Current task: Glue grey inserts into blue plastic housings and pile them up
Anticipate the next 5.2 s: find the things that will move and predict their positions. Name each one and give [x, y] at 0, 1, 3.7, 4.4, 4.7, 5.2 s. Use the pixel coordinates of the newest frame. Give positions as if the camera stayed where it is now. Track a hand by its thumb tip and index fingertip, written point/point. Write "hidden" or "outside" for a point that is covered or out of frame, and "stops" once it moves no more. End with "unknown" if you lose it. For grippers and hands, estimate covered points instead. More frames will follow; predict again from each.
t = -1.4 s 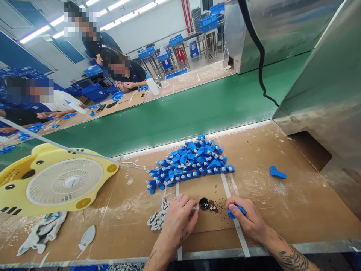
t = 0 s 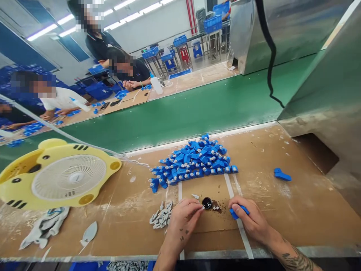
blue plastic housing: [239, 211] [232, 203] [234, 169] stops
blue plastic housing: [281, 175] [281, 175] hidden [265, 196] [262, 199] [244, 201]
small grey insert: [202, 207] [224, 206] [235, 169] stops
left hand: [198, 206]/[203, 210] [222, 207]/[227, 210] [153, 217]/[156, 218] [199, 206]/[204, 214] [200, 206]/[204, 215] [206, 206]/[209, 209]
right hand: [231, 203]/[229, 214] [228, 192]/[226, 204] unknown

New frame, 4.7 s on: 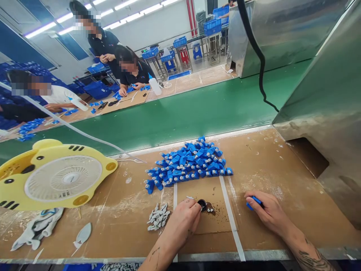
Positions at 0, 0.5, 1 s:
blue plastic housing: [254, 202] [235, 204] [221, 206]
small grey insert: [201, 208] [204, 208] [213, 208]
left hand: [195, 208]/[198, 217] [199, 208]/[203, 211] [209, 212]/[215, 212]
right hand: [245, 196]/[245, 204] [231, 195]/[228, 206] [220, 195]/[219, 206]

